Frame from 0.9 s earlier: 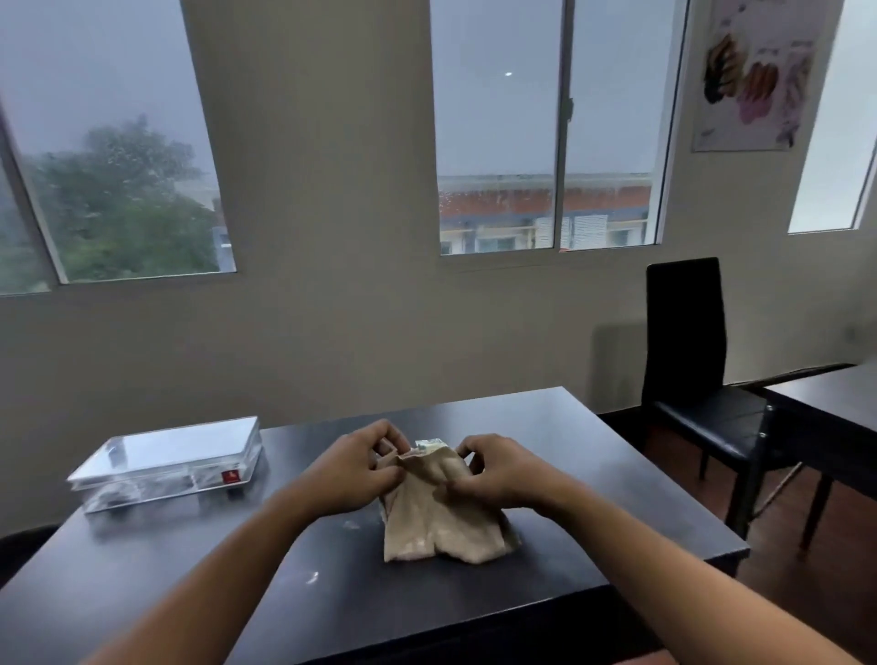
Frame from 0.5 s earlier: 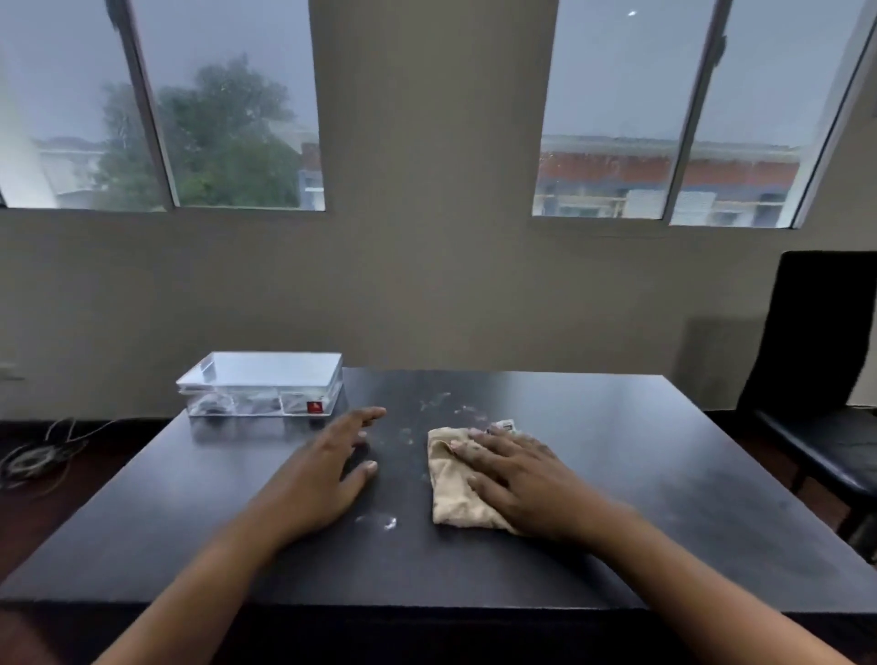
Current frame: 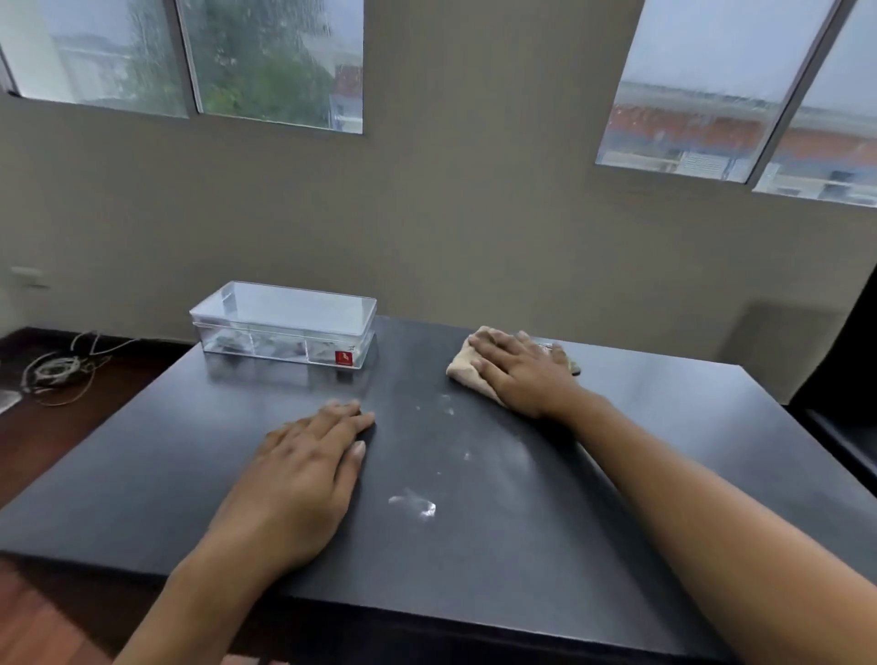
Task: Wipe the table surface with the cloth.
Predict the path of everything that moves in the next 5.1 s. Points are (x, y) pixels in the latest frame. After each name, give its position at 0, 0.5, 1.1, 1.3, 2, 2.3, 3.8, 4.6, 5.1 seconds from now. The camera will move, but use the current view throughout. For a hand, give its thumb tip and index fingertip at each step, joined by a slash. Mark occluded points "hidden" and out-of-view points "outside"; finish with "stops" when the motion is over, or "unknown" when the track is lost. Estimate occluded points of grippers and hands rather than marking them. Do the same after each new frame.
beige cloth: (502, 366) (490, 463) (454, 494) (520, 446) (591, 460) (592, 430) (507, 467) (520, 376) (707, 474)
left hand: (356, 442)/(371, 413) (342, 436)/(360, 399) (336, 436)/(357, 400) (334, 435)/(358, 399) (357, 446)/(377, 405) (365, 447)/(381, 402) (361, 451)/(376, 409) (387, 473)/(401, 422) (454, 520)/(443, 443)
right hand: (478, 360)/(470, 337) (457, 486)/(445, 420) (411, 528)/(399, 453) (483, 460)/(476, 404) (554, 471)/(542, 411) (537, 431)/(545, 385) (452, 481)/(451, 418) (479, 357)/(491, 341) (651, 445)/(652, 412)

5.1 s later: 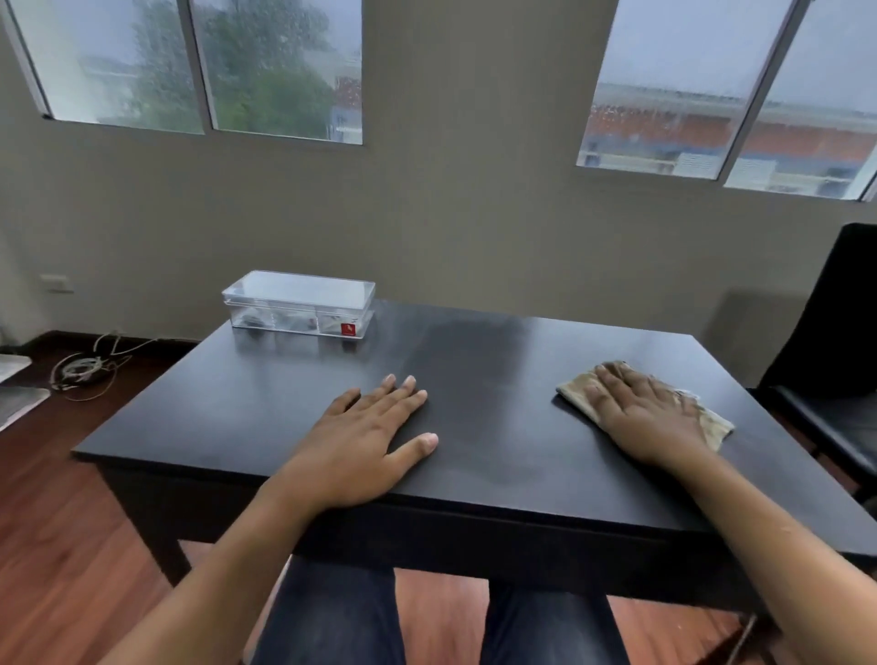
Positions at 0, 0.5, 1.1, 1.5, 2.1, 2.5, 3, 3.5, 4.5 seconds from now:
beige cloth: (641, 409) (612, 449) (597, 364) (588, 399) (678, 414) (589, 349) (526, 355) (420, 417) (524, 433)
left hand: (433, 432)/(426, 384) (475, 443)/(454, 386) (493, 441)/(473, 383) (489, 428)/(481, 383) (482, 425)/(486, 380) (483, 417)/(484, 378) (374, 393)/(380, 382) (364, 369)/(363, 366) (504, 367)/(487, 364)
right hand: (595, 386)/(602, 365) (560, 433)/(564, 394) (558, 347)/(567, 333) (546, 386)/(550, 360) (628, 398)/(634, 371) (550, 338)/(559, 322) (487, 345)/(494, 327) (376, 420)/(381, 377) (561, 396)/(573, 401)

